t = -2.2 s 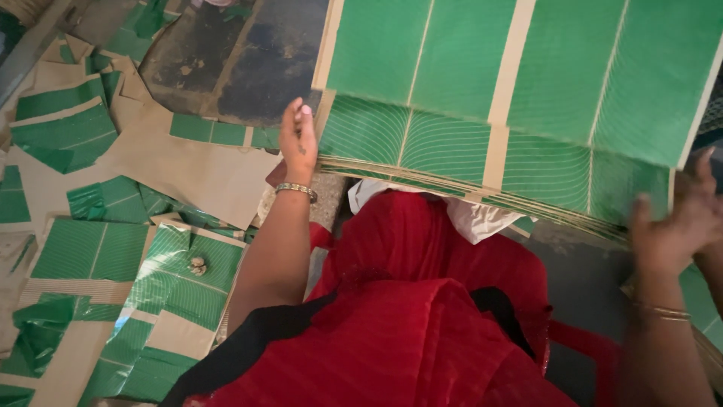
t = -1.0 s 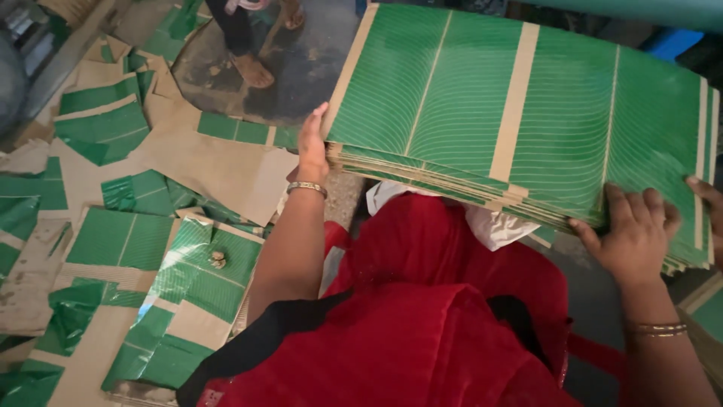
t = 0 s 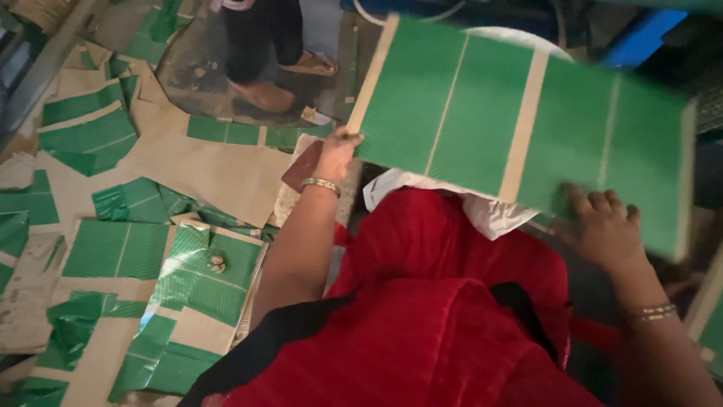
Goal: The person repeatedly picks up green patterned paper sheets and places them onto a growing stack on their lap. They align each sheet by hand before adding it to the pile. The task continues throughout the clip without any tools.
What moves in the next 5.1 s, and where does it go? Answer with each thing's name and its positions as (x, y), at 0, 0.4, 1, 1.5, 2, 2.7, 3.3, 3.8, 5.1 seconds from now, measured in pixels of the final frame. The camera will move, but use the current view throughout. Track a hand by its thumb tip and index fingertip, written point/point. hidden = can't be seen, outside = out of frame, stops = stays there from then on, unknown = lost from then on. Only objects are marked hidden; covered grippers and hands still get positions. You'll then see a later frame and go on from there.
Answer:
stack of green leaf-patterned paper sheets: (525, 127) (496, 123) (491, 114) (500, 121) (489, 170) (493, 117) (499, 120) (496, 123) (502, 101)
left hand: (362, 137)/(360, 132) (336, 138)/(336, 136) (330, 124)/(320, 123) (335, 128)/(330, 131) (331, 126)/(317, 122) (312, 126)/(304, 119) (327, 133)/(321, 123) (320, 122)/(308, 119) (322, 120)/(316, 117)
right hand: (551, 231)/(571, 181) (580, 211)/(601, 179) (660, 208)/(647, 203) (677, 208)/(666, 208) (684, 211)/(673, 208) (670, 211)/(672, 207) (695, 210)/(683, 209) (698, 210)/(674, 206) (662, 208)/(657, 204)

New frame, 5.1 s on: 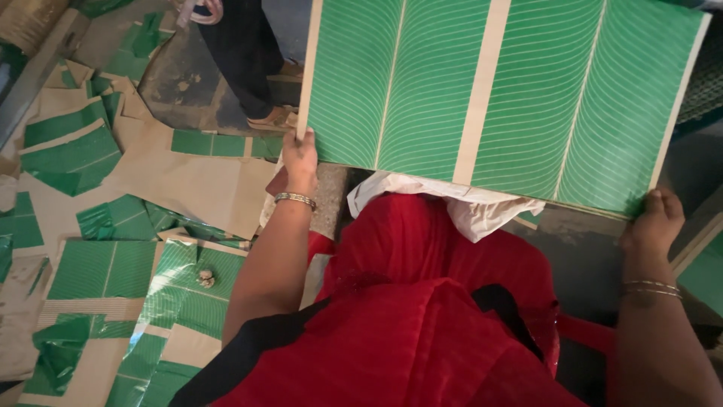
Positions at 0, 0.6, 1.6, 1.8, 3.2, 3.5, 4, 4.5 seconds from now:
stack of green leaf-patterned paper sheets: (483, 96) (475, 123) (501, 100) (499, 100) (480, 116) stops
left hand: (307, 129)/(302, 127) (317, 136)/(308, 133) (316, 120)/(303, 109) (316, 121)/(301, 109) (330, 138)/(310, 123) (314, 141)/(300, 142) (297, 133)/(307, 145) (303, 133)/(308, 136)
right hand: (656, 191)/(650, 187) (650, 192)/(657, 188) (667, 192)/(677, 183) (667, 189)/(676, 183) (661, 184)/(660, 187) (668, 189)/(659, 189) (654, 190)/(651, 188) (657, 192)/(652, 194)

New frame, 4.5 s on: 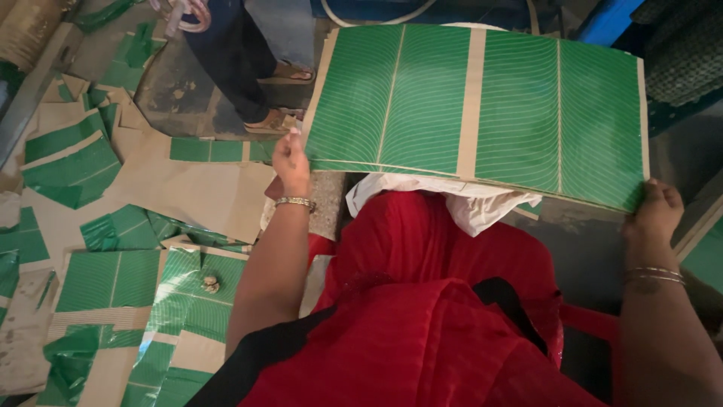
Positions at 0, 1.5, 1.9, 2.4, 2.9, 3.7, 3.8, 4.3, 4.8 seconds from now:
stack of green leaf-patterned paper sheets: (472, 107) (471, 107) (471, 132) (468, 125) (456, 128) (474, 108) (476, 110) (468, 108) (467, 115)
left hand: (296, 131)/(301, 134) (300, 134)/(297, 126) (282, 130)/(288, 132) (289, 139)/(283, 131) (282, 139)/(282, 133) (310, 134)/(303, 129) (310, 134)/(304, 129) (275, 131)/(274, 128) (299, 134)/(297, 133)
right hand: (656, 182)/(651, 184) (655, 181)/(651, 178) (688, 182)/(673, 189) (658, 186)/(647, 186) (566, 209)/(591, 170) (515, 205)/(550, 165) (514, 204)/(554, 171) (519, 202)/(559, 158) (636, 170)/(646, 165)

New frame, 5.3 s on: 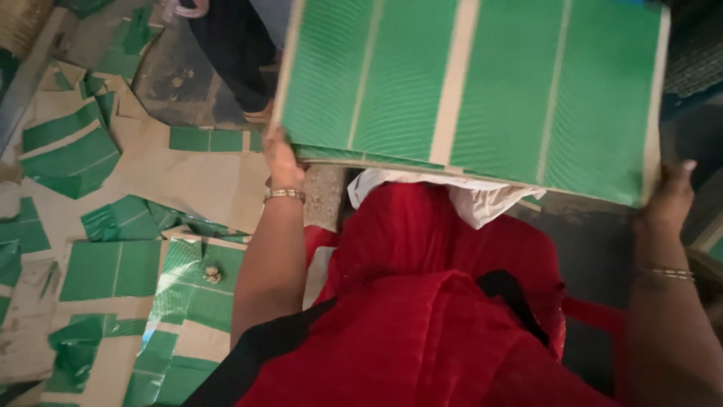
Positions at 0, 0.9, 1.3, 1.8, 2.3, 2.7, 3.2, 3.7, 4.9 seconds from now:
stack of green leaf-patterned paper sheets: (465, 96) (467, 145) (470, 96) (466, 130) (467, 94) (467, 103) (469, 90) (472, 93) (466, 132)
left hand: (275, 127)/(283, 120) (286, 126)/(287, 128) (292, 129)/(290, 123) (297, 134)/(298, 131) (293, 135)/(291, 131) (299, 134)/(296, 124) (251, 125)/(254, 117) (300, 125)/(296, 118) (287, 120)/(281, 114)
right hand: (689, 164)/(661, 163) (677, 168)/(668, 168) (656, 166)/(660, 160) (666, 172)/(650, 172) (654, 169)/(655, 163) (651, 175)/(654, 164) (680, 166)/(669, 159) (648, 167)/(651, 155) (664, 165)/(665, 159)

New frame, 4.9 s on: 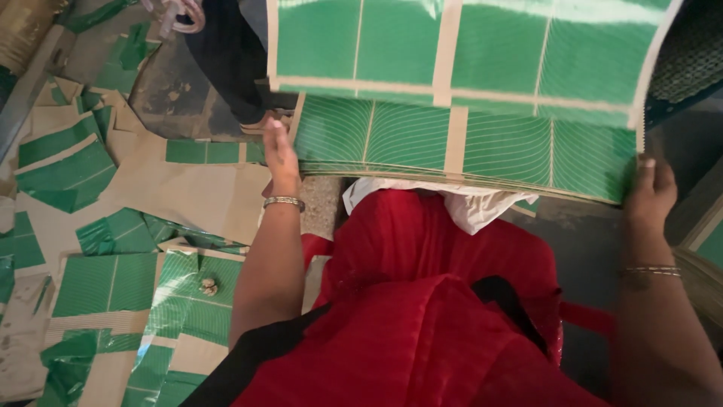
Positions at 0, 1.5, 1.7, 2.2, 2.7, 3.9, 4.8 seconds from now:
stack of green leaf-patterned paper sheets: (458, 133) (482, 97) (474, 102) (452, 129) (450, 106) (477, 104) (476, 101)
left hand: (282, 124)/(276, 118) (383, 110)/(361, 89) (333, 133)/(308, 114) (274, 126)/(271, 116) (242, 127)/(231, 118) (333, 138)/(314, 114) (294, 123)/(281, 115)
right hand: (650, 162)/(651, 157) (585, 150)/(607, 120) (632, 173)/(647, 164) (647, 174)/(652, 170) (558, 196)/(604, 158) (529, 155)/(549, 112) (696, 169)/(670, 168)

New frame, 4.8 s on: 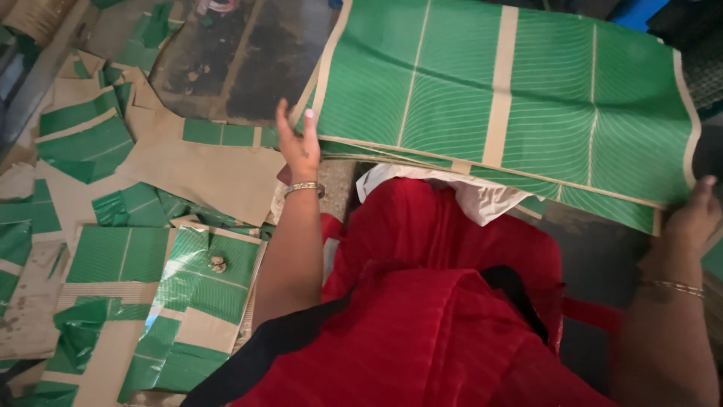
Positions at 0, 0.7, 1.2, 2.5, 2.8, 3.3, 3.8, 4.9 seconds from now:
stack of green leaf-patterned paper sheets: (497, 102) (486, 98) (507, 114) (600, 191) outside hidden hidden hidden
stack of green leaf-patterned paper sheets: hidden hidden hidden (482, 64) (498, 115) (477, 158) (472, 117) (480, 115)
left hand: (306, 113)/(293, 105) (410, 95)/(395, 55) (362, 98)/(337, 74) (301, 115)/(285, 107) (331, 121)/(326, 106) (312, 128)/(302, 124) (307, 135)/(304, 131) (325, 134)/(318, 135)
right hand: (715, 184)/(687, 182) (599, 131)/(632, 104) (564, 173)/(591, 136) (662, 232)/(695, 219) (599, 217)/(632, 179) (627, 195)/(639, 198) (647, 192)/(645, 191) (667, 195)/(661, 191)

